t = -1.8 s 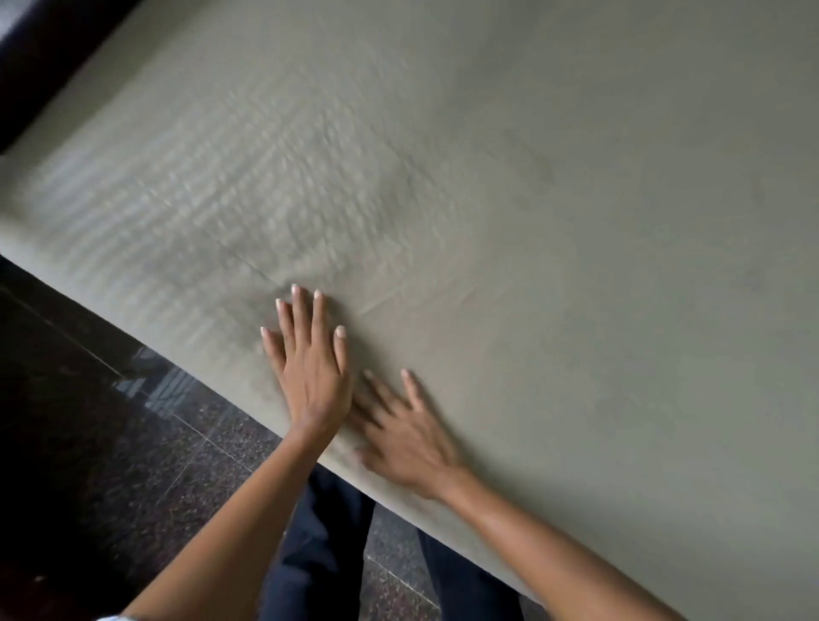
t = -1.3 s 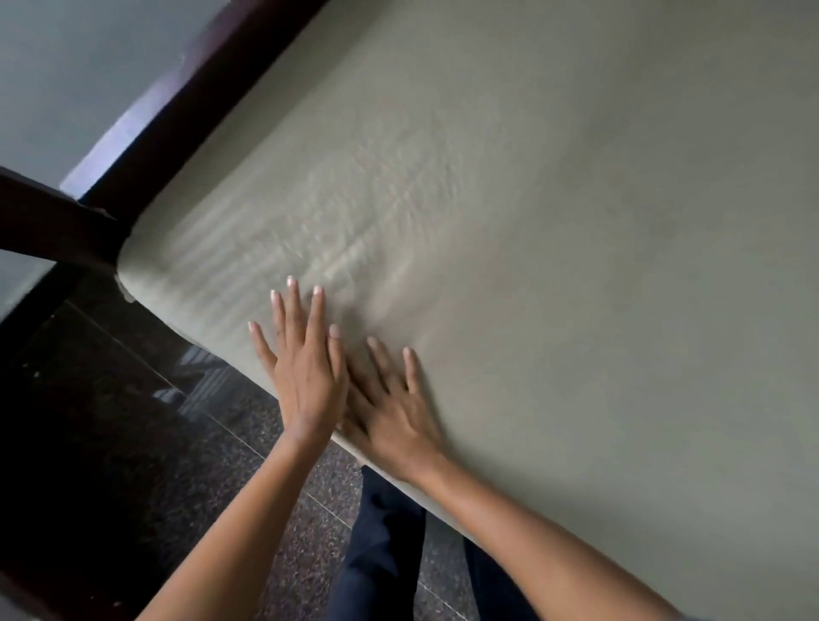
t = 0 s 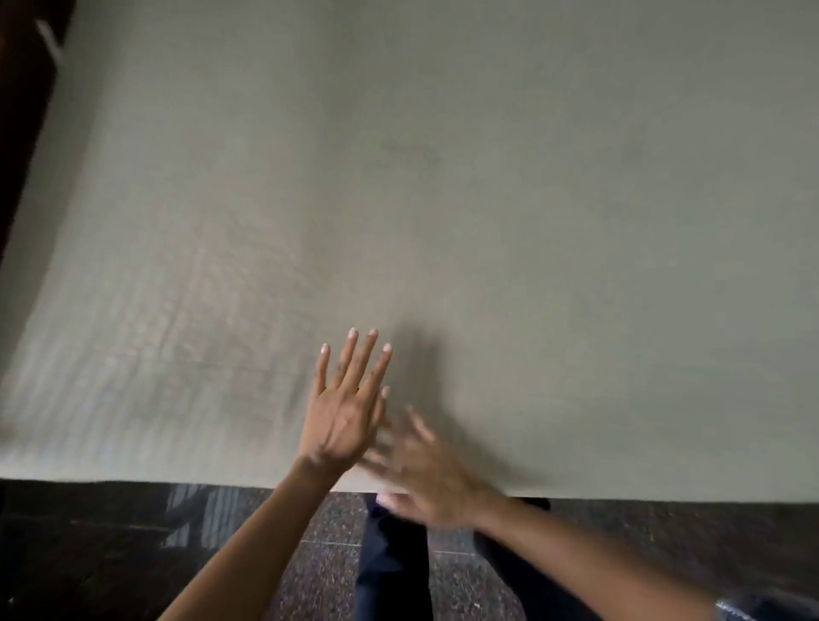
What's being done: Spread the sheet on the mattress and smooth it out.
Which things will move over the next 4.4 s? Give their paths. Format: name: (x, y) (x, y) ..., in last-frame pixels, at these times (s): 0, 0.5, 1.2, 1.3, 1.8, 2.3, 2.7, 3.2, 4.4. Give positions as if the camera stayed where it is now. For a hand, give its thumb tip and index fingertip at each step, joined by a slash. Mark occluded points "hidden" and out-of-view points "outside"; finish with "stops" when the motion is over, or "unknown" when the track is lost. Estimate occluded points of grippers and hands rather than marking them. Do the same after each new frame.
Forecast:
grey-beige bed sheet: (435, 243) (680, 257) outside outside outside outside outside outside outside
left hand: (382, 380)/(381, 344) (658, 394)/(637, 362) outside outside outside outside outside outside outside
right hand: (374, 489)/(356, 446) (710, 464)/(749, 455) outside outside outside outside outside outside outside

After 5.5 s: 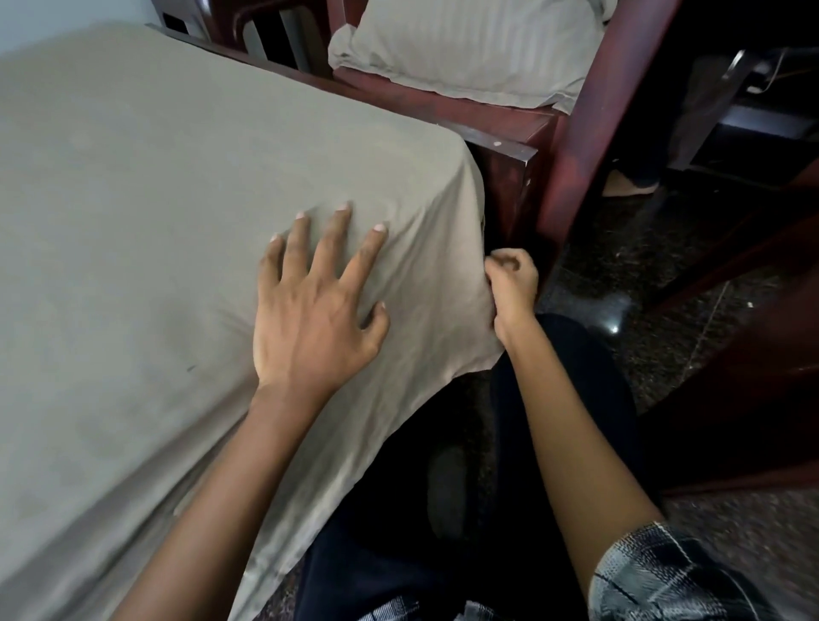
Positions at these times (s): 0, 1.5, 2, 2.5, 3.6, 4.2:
grey-beige bed sheet: (179, 269) (226, 268) (228, 275) (223, 274) (194, 303) (193, 315)
left hand: (375, 299)/(368, 226) (423, 329)/(434, 315) (437, 339)/(450, 322) (426, 327)/(436, 306) (384, 433)/(385, 403) (374, 458)/(360, 415)
right hand: (483, 264)/(485, 257) (490, 252)/(467, 277) (484, 239)/(450, 264) (505, 257)/(476, 286) (456, 343)/(432, 332) (443, 350)/(418, 329)

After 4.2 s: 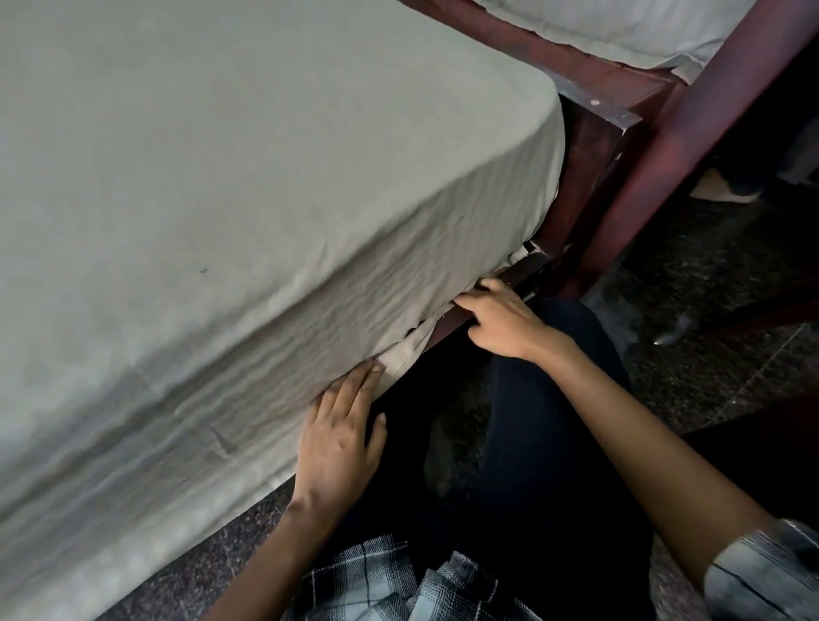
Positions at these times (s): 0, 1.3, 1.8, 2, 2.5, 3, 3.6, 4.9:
grey-beige bed sheet: (230, 230) (203, 246) (219, 260) (192, 258) (174, 270) (160, 277) (149, 301) (135, 311)
left hand: (379, 413)/(374, 368) (309, 454)/(304, 426) (319, 440)/(302, 405) (308, 440)/(302, 405) (276, 468)/(290, 430) (182, 555)/(173, 506) (163, 524)/(162, 503) (174, 533)/(172, 498)
right hand: (473, 323)/(451, 296) (431, 379)/(418, 354) (402, 362)/(395, 343) (395, 377)/(401, 347) (360, 443)/(342, 388) (329, 442)/(327, 382) (325, 515)/(294, 444) (248, 509)/(214, 461)

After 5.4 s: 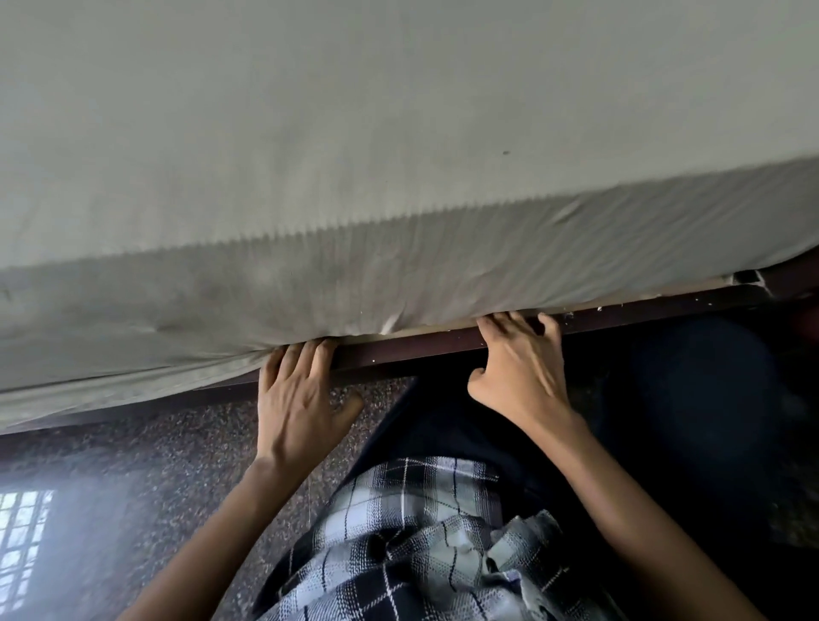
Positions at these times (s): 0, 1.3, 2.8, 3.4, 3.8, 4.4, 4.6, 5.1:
grey-beige bed sheet: (371, 173) (244, 234) (30, 196) (1, 200) (6, 208) outside outside outside
left hand: (358, 394)/(329, 353) (184, 389)/(199, 372) (106, 425)/(105, 381) (120, 418)/(115, 385) (149, 403)/(144, 386) outside/(20, 412) (1, 427)/(22, 398) (29, 405)/(39, 387)
right hand: (479, 372)/(479, 327) (299, 391)/(310, 349) (206, 427)/(218, 363) (178, 456)/(173, 383) (152, 452)/(141, 372) (67, 466)/(38, 412) (61, 444)/(17, 403) (9, 441)/(5, 407)

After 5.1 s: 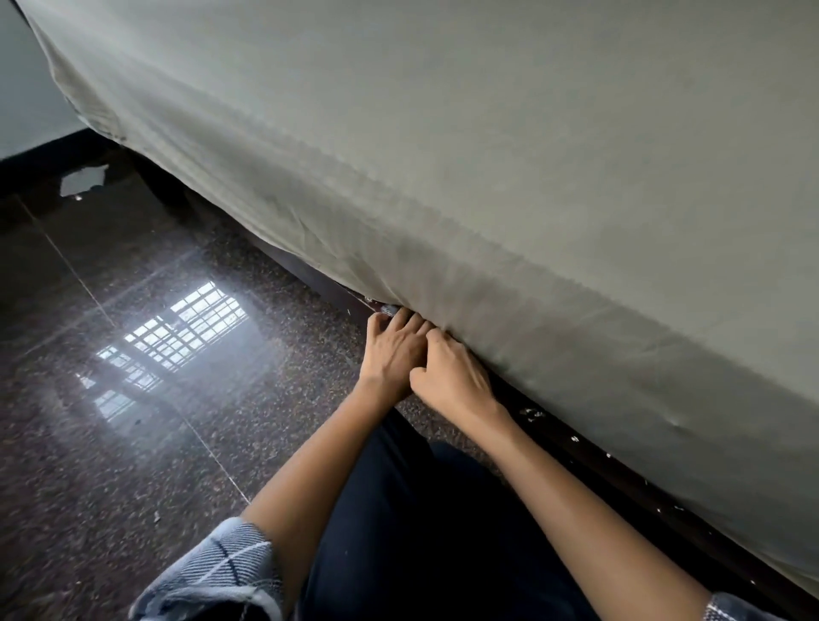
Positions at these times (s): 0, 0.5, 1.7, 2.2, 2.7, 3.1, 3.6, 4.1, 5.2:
grey-beige bed sheet: (512, 179) (484, 152) (479, 164) (418, 130) (395, 152) (399, 139) (388, 132) (369, 129) (311, 104)
left hand: (426, 343)/(431, 333) (354, 324)/(373, 297) (356, 312)/(375, 300) (326, 282)/(335, 286) (337, 272)/(340, 275) (286, 257)/(308, 247) (284, 261)/(303, 235) (286, 263)/(308, 229) (221, 228)/(243, 214)
right hand: (425, 368)/(428, 340) (401, 376)/(410, 335) (410, 382)/(417, 365) (354, 330)/(358, 311) (335, 320)/(343, 299) (320, 335)/(324, 294) (305, 338)/(319, 304) (310, 325)/(312, 292) (226, 250)/(248, 214)

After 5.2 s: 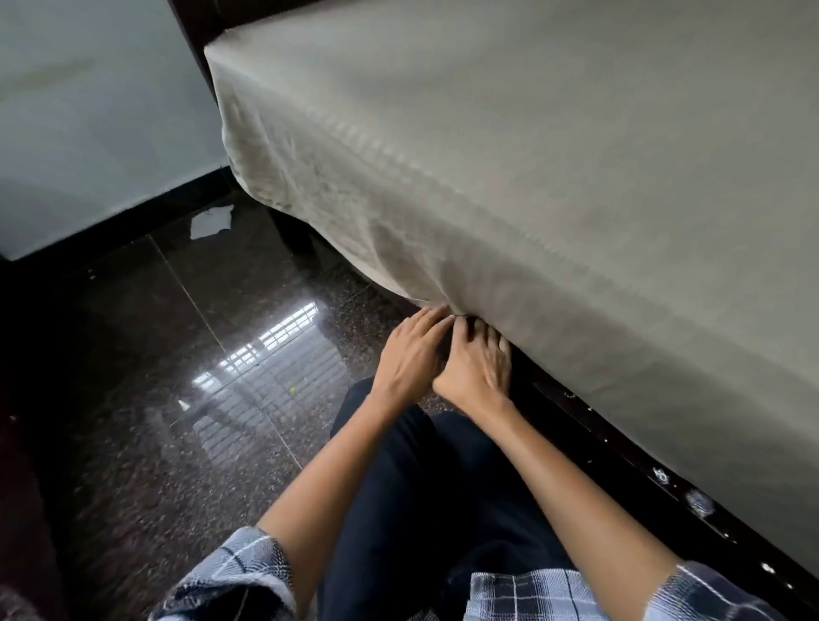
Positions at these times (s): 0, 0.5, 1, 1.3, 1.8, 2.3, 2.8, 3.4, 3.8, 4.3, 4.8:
grey-beige bed sheet: (576, 205) (567, 188) (536, 167) (507, 158) (504, 156) (499, 158) (478, 150) (457, 137) (444, 133) (439, 131) (428, 131)
left hand: (439, 346)/(450, 320) (433, 317)/(448, 287) (415, 318)/(449, 289) (383, 301)/(404, 293) (363, 282)/(376, 263) (377, 268)/(378, 262) (369, 264)/(384, 243) (334, 247)/(344, 234) (340, 245)/(343, 216) (302, 236)/(320, 220) (307, 222)/(314, 194)
right hand: (440, 371)/(460, 323) (436, 376)/(453, 309) (442, 375)/(446, 341) (419, 347)/(416, 309) (390, 298)/(392, 275) (366, 283)/(383, 258) (372, 304)/(379, 279) (328, 295)/(324, 267) (336, 250)/(335, 228) (315, 268)/(328, 242) (324, 240)/(340, 232)

